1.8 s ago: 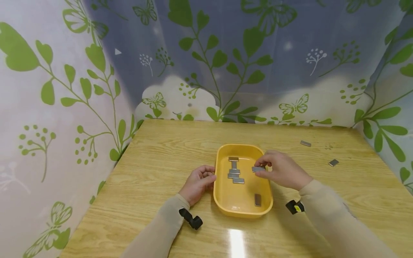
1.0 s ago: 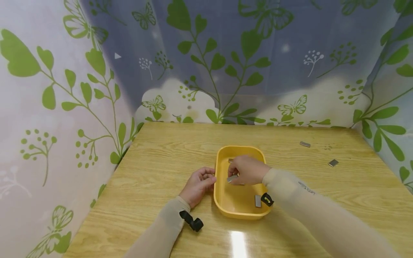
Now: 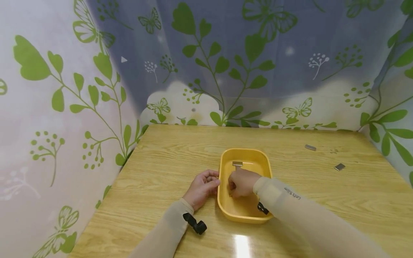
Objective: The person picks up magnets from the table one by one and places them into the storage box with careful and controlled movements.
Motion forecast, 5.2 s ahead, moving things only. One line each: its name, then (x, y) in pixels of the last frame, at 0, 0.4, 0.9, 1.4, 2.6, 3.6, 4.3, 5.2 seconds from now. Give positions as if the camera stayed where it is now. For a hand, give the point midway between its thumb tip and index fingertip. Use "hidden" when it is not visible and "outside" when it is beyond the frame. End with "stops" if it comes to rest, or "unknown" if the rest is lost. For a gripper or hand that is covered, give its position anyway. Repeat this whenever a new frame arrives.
right hand: (232, 190) (234, 188) (234, 191) (234, 191) (236, 186) (237, 186) (257, 164) (326, 159)

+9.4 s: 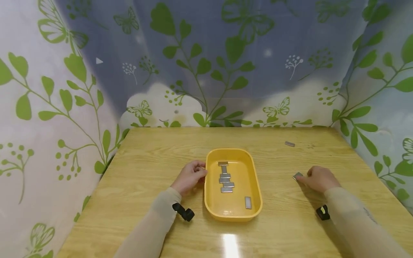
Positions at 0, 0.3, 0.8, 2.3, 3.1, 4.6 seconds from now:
small silver rectangular magnet: (298, 176) (295, 176) (289, 174) (283, 173) (284, 173) (284, 177)
right hand: (297, 174) (292, 174) (285, 171) (281, 176) stops

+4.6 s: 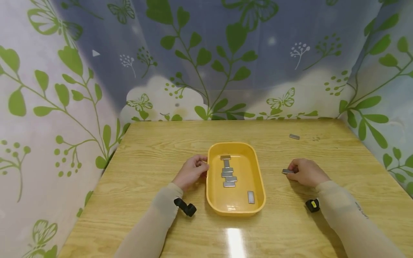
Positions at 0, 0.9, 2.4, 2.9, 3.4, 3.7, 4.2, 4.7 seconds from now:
small silver rectangular magnet: (288, 171) (275, 165) (228, 190) (226, 192) (224, 194) (222, 195) (220, 193) (220, 190)
right hand: (283, 172) (271, 166) (228, 187) (222, 193) (224, 192) (225, 192) (224, 191) (223, 190)

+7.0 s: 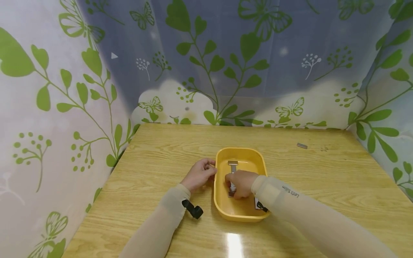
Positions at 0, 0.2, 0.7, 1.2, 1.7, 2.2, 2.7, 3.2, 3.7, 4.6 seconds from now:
small silver rectangular magnet: (302, 145) (302, 145) (302, 145) (302, 145) (302, 145) (303, 144) (302, 144) (301, 150) (303, 155) (304, 156)
left hand: (217, 165) (216, 165) (217, 165) (217, 165) (217, 165) (217, 164) (217, 165) (217, 165) (217, 167) (216, 177)
right hand: (231, 189) (231, 189) (235, 172) (276, 151) (298, 148) (299, 145) (297, 146) (297, 152) (298, 157) (299, 156)

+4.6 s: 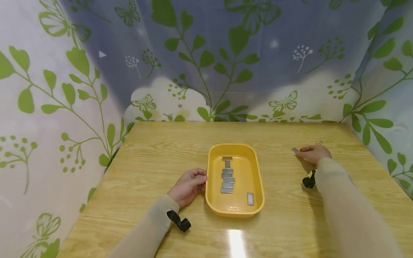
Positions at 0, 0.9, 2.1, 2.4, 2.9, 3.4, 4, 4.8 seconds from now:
small silver rectangular magnet: (296, 150) (281, 164) (275, 185) (275, 184) (275, 184) (278, 180) (277, 183) (275, 177)
right hand: (293, 151) (280, 165) (274, 184) (274, 185) (276, 183) (275, 177) (274, 183) (271, 178)

